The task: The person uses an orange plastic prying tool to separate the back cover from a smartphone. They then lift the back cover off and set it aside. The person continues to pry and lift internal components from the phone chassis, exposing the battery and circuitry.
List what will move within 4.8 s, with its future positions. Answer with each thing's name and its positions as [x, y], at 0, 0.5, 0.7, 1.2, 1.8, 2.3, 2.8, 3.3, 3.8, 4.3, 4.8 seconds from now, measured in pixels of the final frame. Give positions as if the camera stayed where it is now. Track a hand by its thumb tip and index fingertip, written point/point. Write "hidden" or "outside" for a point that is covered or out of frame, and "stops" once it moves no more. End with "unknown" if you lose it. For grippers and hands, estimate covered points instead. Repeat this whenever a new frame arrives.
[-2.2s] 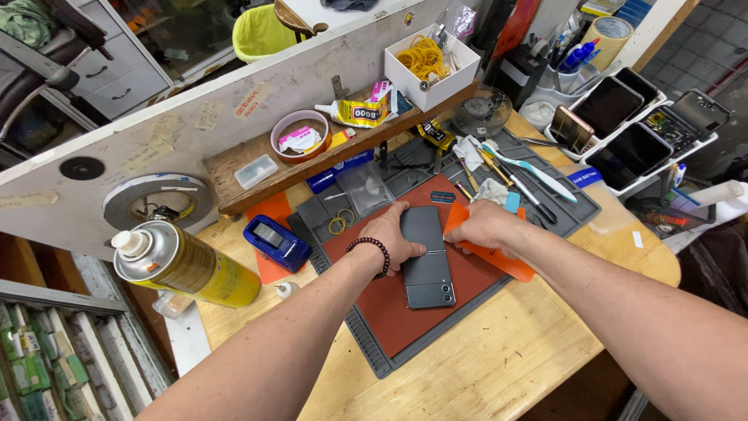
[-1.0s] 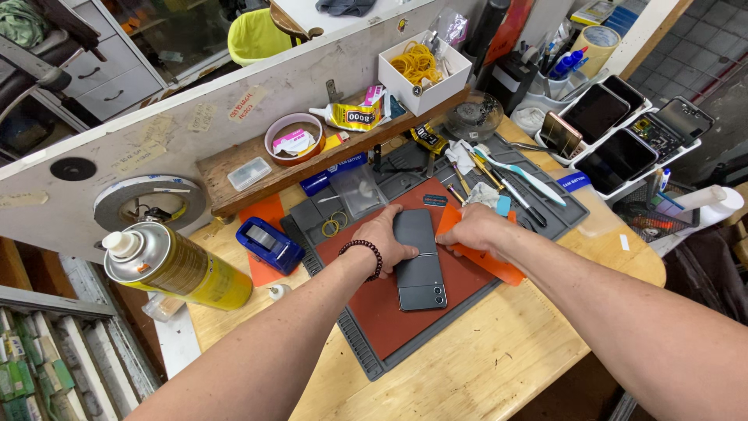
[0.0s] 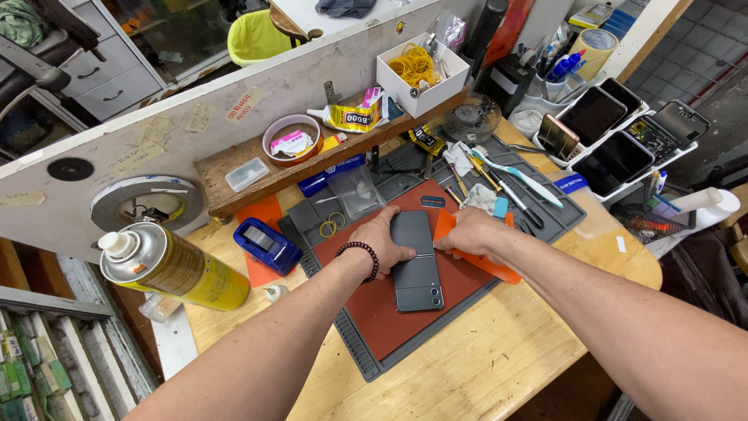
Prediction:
orange plastic prying sheet: [478, 249] [478, 249] [478, 249] [477, 249] [475, 250] [476, 250] [475, 251] [475, 252] [477, 251] [477, 252] [510, 267]
left hand: [417, 259]/[399, 209] [411, 265]/[400, 209] [412, 264]/[398, 208] [413, 265]/[400, 210] [412, 266]/[400, 210] [414, 268]/[400, 211] [388, 259]/[397, 210] [398, 262]/[396, 209] [401, 264]/[399, 208] [400, 265]/[399, 209] [379, 234]/[407, 190]
right hand: [437, 249]/[451, 233] [437, 247]/[447, 241] [437, 246]/[444, 243] [435, 248]/[442, 247] [434, 248]/[442, 246] [435, 248]/[442, 248] [434, 248]/[439, 247] [435, 248]/[438, 247] [435, 249]/[443, 247] [436, 248]/[446, 247] [477, 243]/[477, 248]

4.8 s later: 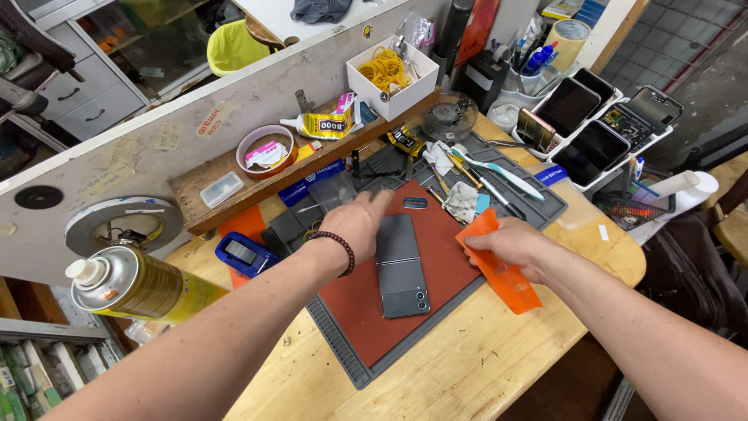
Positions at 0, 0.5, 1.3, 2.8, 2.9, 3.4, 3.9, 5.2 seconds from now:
dark gray flip smartphone: [401, 264] [395, 268] [393, 251] [398, 256] [400, 253] [401, 250] [389, 254] [387, 258]
orange plastic prying sheet: [499, 262] [502, 259] [487, 245] [473, 269] [471, 276] [479, 239] [494, 250] [494, 250]
dark gray phone back cover: [396, 237] [390, 247] [373, 255] [382, 233] [388, 228] [385, 225] [401, 229] [414, 250]
left hand: [366, 238]/[391, 192] [361, 255]/[407, 234] [376, 283]/[358, 248] [387, 257]/[389, 261] [385, 250]/[382, 254] [440, 262]/[382, 207] [400, 284]/[371, 204] [385, 288]/[377, 237]
right hand: [465, 241]/[465, 245] [469, 235]/[468, 239] [455, 226]/[454, 228] [432, 258]/[437, 255] [428, 263]/[434, 261] [462, 222]/[479, 198] [420, 206]/[420, 192] [428, 218]/[430, 213]

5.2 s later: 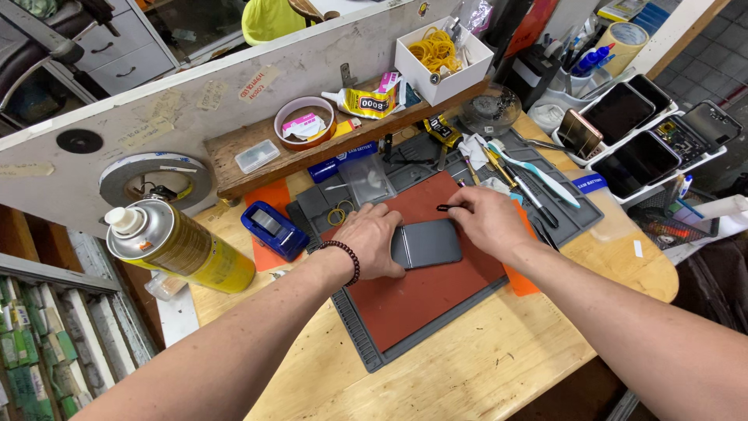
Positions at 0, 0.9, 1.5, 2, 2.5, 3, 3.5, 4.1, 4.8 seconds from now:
orange plastic prying sheet: [522, 257] [522, 257] [522, 257] [522, 257] [522, 257] [522, 257] [522, 257] [522, 257] [525, 241]
small dark metal pry blade: [446, 207] [428, 217] [428, 216] [426, 214] [437, 211] [437, 220] [434, 216] [429, 213] [429, 213]
left hand: [400, 276]/[397, 225] [416, 277]/[400, 230] [415, 276]/[399, 231] [415, 280]/[409, 227] [411, 275]/[410, 232] stops
right hand: [452, 212]/[454, 208] [433, 218]/[435, 214] [431, 217]/[434, 215] [429, 216]/[431, 211] [440, 214]/[442, 206] [438, 219]/[441, 215] [433, 217]/[432, 210] [497, 205]/[522, 191] [491, 217]/[501, 211]

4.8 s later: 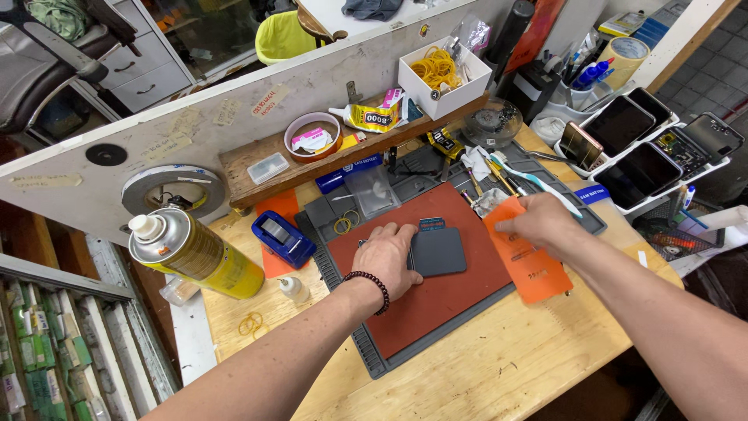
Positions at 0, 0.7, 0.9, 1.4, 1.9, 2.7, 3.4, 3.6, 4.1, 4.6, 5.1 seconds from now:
dark gray flip smartphone: [415, 254] [414, 255] [414, 255] [414, 255] [414, 255] [414, 255] [414, 239] stops
orange plastic prying sheet: [527, 250] [479, 225] [477, 226] [476, 224] [479, 222] [497, 235] [501, 240] [502, 246] [494, 268] [491, 271] [488, 263]
dark gray phone back cover: [439, 251] [439, 252] [439, 252] [439, 252] [440, 252] [439, 252] [437, 231] stops
left hand: [417, 283]/[411, 232] [419, 283]/[413, 231] [419, 283]/[414, 232] [419, 283]/[414, 232] [419, 282]/[414, 234] [418, 282]/[412, 233] [421, 261]/[404, 226] [420, 261]/[402, 234] [425, 263]/[403, 237] [426, 265]/[402, 239] [430, 269]/[403, 237]
right hand: [495, 228]/[505, 222] [449, 213]/[439, 194] [447, 216]/[436, 202] [448, 220]/[432, 204] [451, 222]/[440, 201] [464, 238]/[460, 232] [463, 229]/[462, 226] [465, 232]/[466, 225] [463, 243]/[469, 240] [459, 245]/[460, 241] [451, 230]/[460, 232]

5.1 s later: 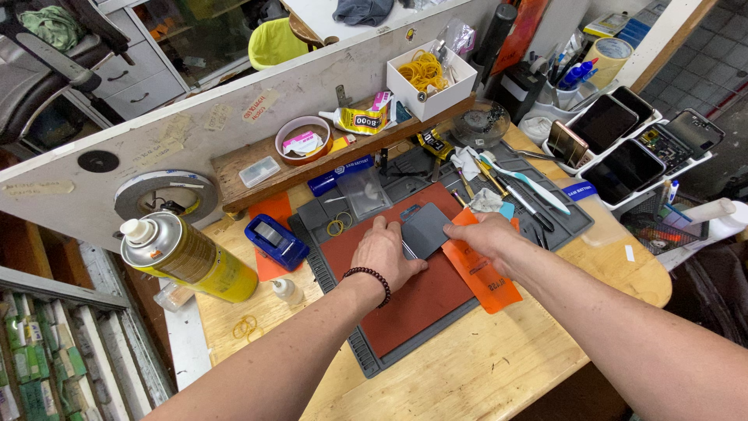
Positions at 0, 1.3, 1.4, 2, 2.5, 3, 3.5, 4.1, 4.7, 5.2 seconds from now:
orange plastic prying sheet: [480, 262] [471, 241] [471, 241] [464, 251] [474, 244] [469, 246] [504, 229] [534, 198] stops
dark gray phone back cover: [427, 230] [419, 232] [418, 232] [404, 238] [416, 233] [404, 245] [403, 246] [402, 247] [404, 247] [406, 243]
left hand: [424, 269]/[397, 238] [426, 271]/[396, 238] [425, 271]/[396, 237] [422, 265]/[396, 238] [424, 271]/[395, 238] [428, 270]/[393, 221] [427, 269]/[391, 227] [426, 267]/[393, 228] [426, 266]/[392, 227] [430, 271]/[395, 237]
right hand: [444, 230]/[454, 232] [433, 236]/[445, 241] [432, 236]/[443, 241] [420, 251]/[433, 253] [431, 236]/[441, 239] [426, 261]/[429, 252] [472, 220]/[477, 181] [428, 253]/[425, 227] [424, 252]/[406, 230] [410, 238]/[414, 240]

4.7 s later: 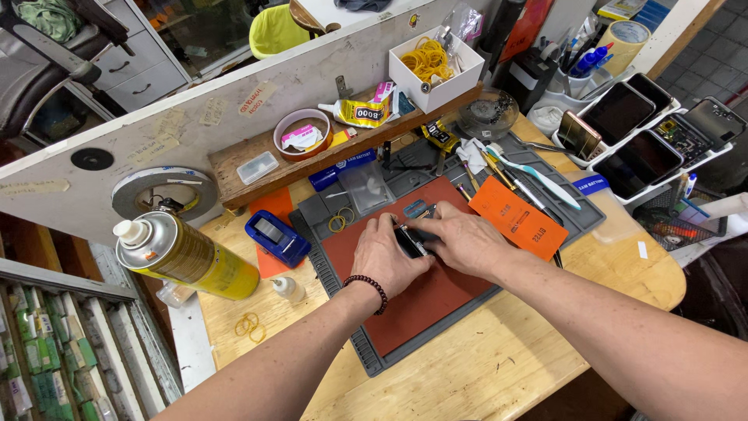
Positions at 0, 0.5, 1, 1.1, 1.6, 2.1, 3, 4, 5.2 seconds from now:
dark gray phone back cover: [408, 242] [410, 238] [431, 222] [437, 198] [418, 223] [405, 228] [334, 216] stops
left hand: [430, 261]/[396, 221] [434, 267]/[398, 231] [426, 266]/[397, 234] [426, 267]/[396, 231] [404, 218]/[412, 218] [396, 227]/[397, 224] [323, 230]/[320, 229] [388, 234]/[375, 232] [423, 249]/[410, 249]
right hand: [428, 247]/[410, 225] [413, 233]/[418, 234] [450, 218]/[452, 217] [459, 208]/[461, 203] [451, 233]/[441, 211] [435, 229]/[428, 229] [453, 240]/[447, 251] [451, 244]/[447, 255] [461, 235]/[458, 246]

